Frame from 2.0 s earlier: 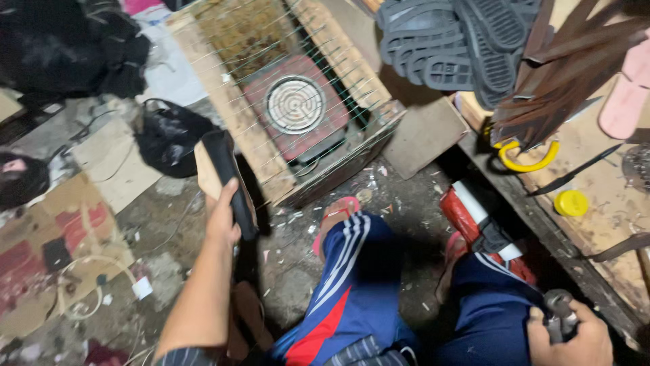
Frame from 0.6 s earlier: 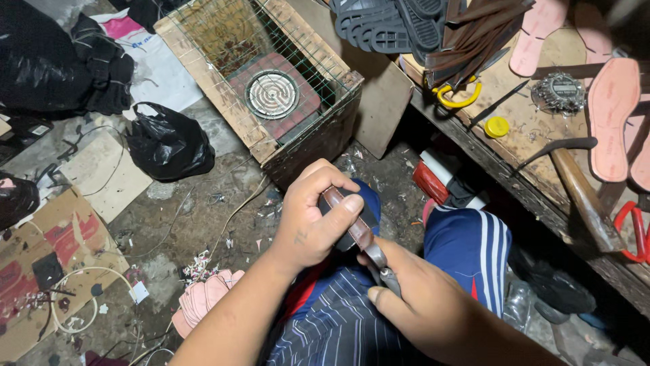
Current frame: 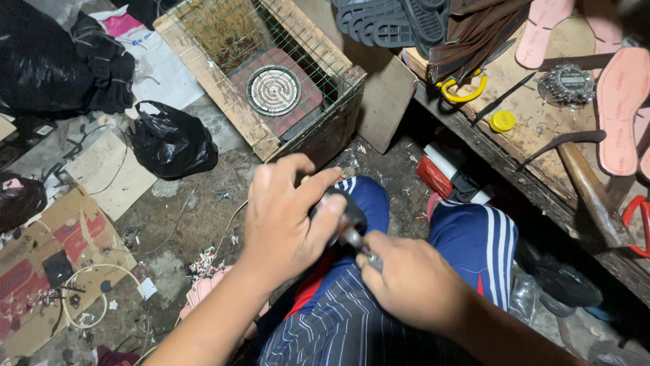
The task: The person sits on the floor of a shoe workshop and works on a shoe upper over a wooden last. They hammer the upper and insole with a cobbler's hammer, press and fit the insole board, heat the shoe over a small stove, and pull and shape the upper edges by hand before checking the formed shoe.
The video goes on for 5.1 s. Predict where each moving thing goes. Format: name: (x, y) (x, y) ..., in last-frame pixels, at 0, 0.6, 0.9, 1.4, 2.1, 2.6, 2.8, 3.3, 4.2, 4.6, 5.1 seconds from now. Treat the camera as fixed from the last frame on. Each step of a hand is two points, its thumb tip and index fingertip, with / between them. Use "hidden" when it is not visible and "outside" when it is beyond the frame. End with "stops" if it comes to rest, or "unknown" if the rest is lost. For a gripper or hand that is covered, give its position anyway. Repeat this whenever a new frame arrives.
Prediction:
black shoe on wooden last with pink insole: (340, 219) (336, 214) (342, 211) (351, 214) (343, 204) (342, 204) (340, 205) (336, 199) (332, 185) (329, 186) (332, 191)
metal pincers with grey handles: (371, 257) (366, 253) (373, 252) (400, 252) (374, 223) (363, 228) (364, 229) (351, 224) (343, 202) (338, 214) (335, 221)
left hand: (337, 209)/(335, 175) (330, 223)/(341, 184) (335, 223)/(343, 183) (350, 233)/(360, 192) (341, 216)/(344, 187) (335, 214)/(337, 184) (330, 217)/(333, 185) (326, 211)/(323, 181) (313, 190)/(305, 167) (306, 189)/(300, 170) (307, 193)/(295, 170)
right hand: (362, 260)/(375, 255) (342, 262)/(338, 254) (350, 266)/(348, 274) (383, 270)/(378, 263) (358, 240)/(373, 229) (348, 238)/(361, 228) (345, 252)/(348, 260) (332, 238)/(345, 234) (323, 233)/(334, 243) (326, 232)/(306, 226) (312, 240)/(319, 258)

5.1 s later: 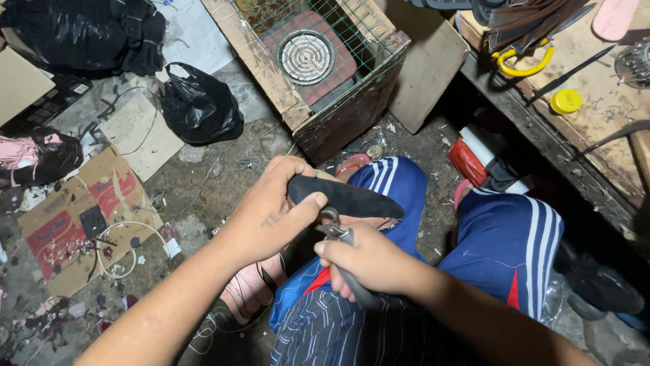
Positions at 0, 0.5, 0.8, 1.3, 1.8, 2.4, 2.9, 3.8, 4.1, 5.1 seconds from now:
black shoe on wooden last with pink insole: (345, 201) (421, 226) (442, 233) (457, 229) (449, 225) (464, 229) (463, 230) (438, 252) (446, 260) (467, 265)
metal pincers with grey handles: (343, 254) (458, 296) (485, 300) (485, 300) (485, 300) (485, 300) (485, 300) (560, 327) (543, 315) (555, 286)
cobbler's hammer with wooden handle: (641, 153) (641, 153) (641, 153) (605, 215) (502, 245) (461, 240) outside outside stops
left hand: (318, 203)/(307, 175) (380, 201)/(374, 191) (402, 211)/(394, 197) (413, 243)/(415, 191) (410, 240)/(413, 191) (412, 243)/(417, 195) (416, 248)/(413, 198) (451, 225)/(474, 183) (481, 236)/(493, 214) (507, 262)/(530, 240)
right hand: (321, 249)/(328, 267) (450, 316)/(456, 282) (578, 230)/(615, 213) (563, 248)/(566, 240) (475, 268)/(487, 260) (454, 263)/(470, 259) (640, 185)/outside (502, 321)/(503, 308) (498, 305)/(473, 288) (514, 294)/(515, 269)

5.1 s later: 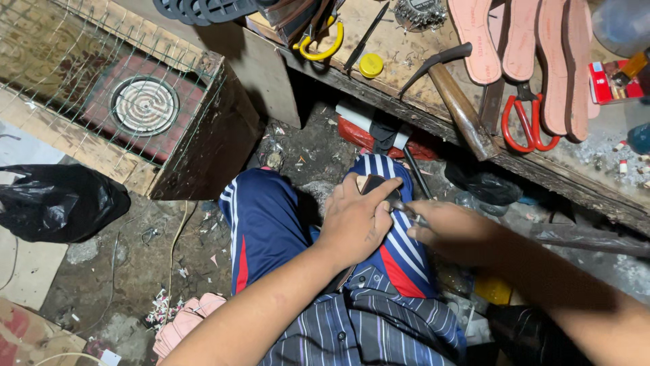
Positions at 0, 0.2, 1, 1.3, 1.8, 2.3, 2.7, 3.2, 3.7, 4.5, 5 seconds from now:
black shoe on wooden last with pink insole: (357, 229) (359, 228) (357, 232) (357, 234) (355, 237) (324, 253) (315, 260) (304, 258) (310, 242) (314, 196) (309, 202)
metal pincers with grey handles: (414, 216) (409, 217) (410, 214) (412, 218) (407, 220) (397, 288) (385, 287) stops
cobbler's hammer with wooden handle: (454, 99) (454, 99) (454, 99) (454, 99) (454, 99) (454, 99) (454, 99) (454, 99) (447, 95) (457, 212) (544, 247)
left hand: (386, 210)/(396, 182) (387, 205)/(398, 181) (391, 203)/(394, 188) (394, 207)/(395, 191) (387, 204)/(391, 192) (343, 229)/(348, 202) (327, 228)/(335, 206) (319, 218)/(318, 199) (330, 239)/(312, 177) (347, 220)/(335, 170) (348, 224)/(338, 176)
right hand: (412, 231)/(407, 209) (413, 227)/(417, 215) (403, 224)/(420, 217) (403, 231)/(422, 230) (398, 237)/(412, 227) (395, 305)/(392, 273) (348, 254)/(358, 229) (329, 254)/(320, 232) (448, 145)/(468, 105) (460, 245)/(456, 242) (445, 262)/(449, 248)

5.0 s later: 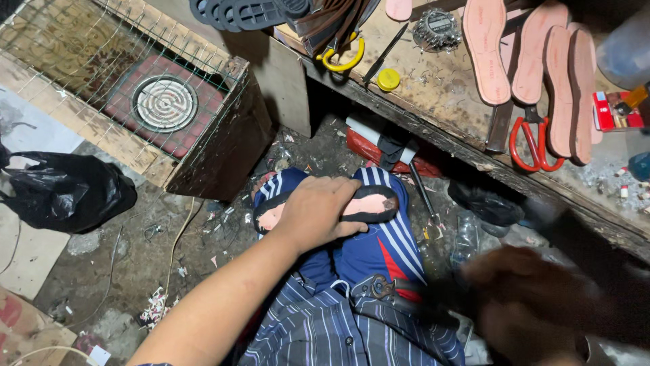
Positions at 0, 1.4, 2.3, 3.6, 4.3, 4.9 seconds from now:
black shoe on wooden last with pink insole: (327, 208) (342, 208) (313, 223) (311, 202) (331, 207) (344, 205)
cobbler's hammer with wooden handle: (559, 259) (485, 249) (468, 240) (372, 198) (411, 206) (426, 227)
left hand: (364, 233)/(356, 186) (353, 235)/(339, 181) (327, 243)/(302, 194) (245, 169)/(265, 161) (265, 179)/(280, 180) (331, 220)/(314, 196)
right hand: (459, 272)/(463, 259) (479, 280)/(481, 230) (440, 274)/(438, 232) (374, 241)/(373, 204) (406, 231)/(412, 200) (426, 246)/(430, 219)

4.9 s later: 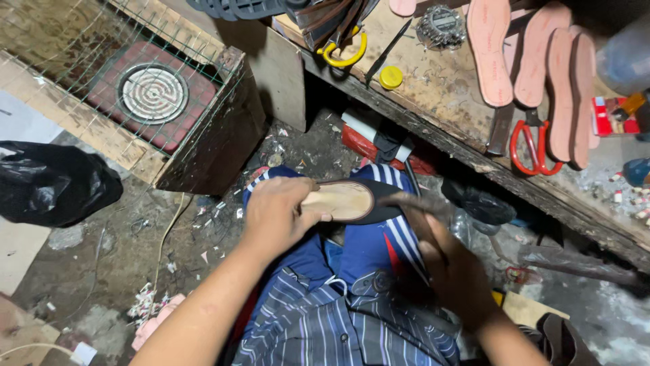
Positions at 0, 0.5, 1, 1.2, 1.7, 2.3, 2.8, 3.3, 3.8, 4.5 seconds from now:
black shoe on wooden last with pink insole: (340, 201) (341, 211) (341, 197) (343, 192) (344, 202) (348, 199) (350, 171) (356, 209) (351, 230) (351, 226)
cobbler's hammer with wooden handle: (425, 226) (400, 199) (413, 230) (427, 240) (464, 214) (453, 235) (437, 215) (479, 214) (419, 233) (464, 247)
left hand: (327, 217)/(309, 192) (330, 232)/(313, 204) (327, 205)/(307, 189) (329, 198)/(313, 180) (330, 218)/(314, 192) (332, 215)/(315, 191) (339, 200)/(338, 148) (340, 247)/(334, 201) (320, 250)/(334, 212) (317, 258)/(331, 207)
right hand: (423, 245)/(428, 217) (406, 220)/(408, 184) (419, 254)/(426, 219) (418, 253)/(412, 229) (460, 235)/(467, 204) (445, 254)/(450, 249) (431, 238)/(441, 211) (472, 238)/(485, 206) (424, 262)/(429, 228) (466, 265)/(466, 238)

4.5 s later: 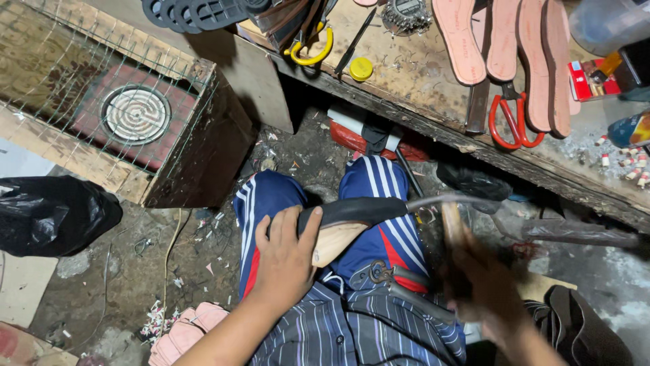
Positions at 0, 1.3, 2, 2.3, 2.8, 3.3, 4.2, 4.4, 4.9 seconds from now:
black shoe on wooden last with pink insole: (340, 224) (185, 212) (190, 201) (289, 234) (305, 240) (299, 237) (291, 235) (288, 236) (220, 214)
metal pincers with grey handles: (404, 284) (386, 229) (373, 192) (406, 223) (335, 224) (302, 211) (317, 213) (368, 211) (356, 241)
cobbler's hammer with wooden handle: (455, 232) (529, 119) stops
left hand: (310, 259)/(316, 208) (111, 191)/(162, 156) (148, 171)/(157, 142) (237, 189)/(250, 180) (247, 193)/(270, 190) (246, 193)/(274, 191) (250, 197)/(273, 193) (251, 204)/(268, 193) (175, 189)/(216, 167)
right hand: (460, 250)/(459, 222) (394, 262)/(400, 207) (375, 199)/(371, 180) (427, 236)/(427, 211) (343, 242)/(342, 223) (315, 223)/(324, 211) (332, 228)/(331, 218) (396, 223)/(385, 199) (349, 254)/(341, 252)

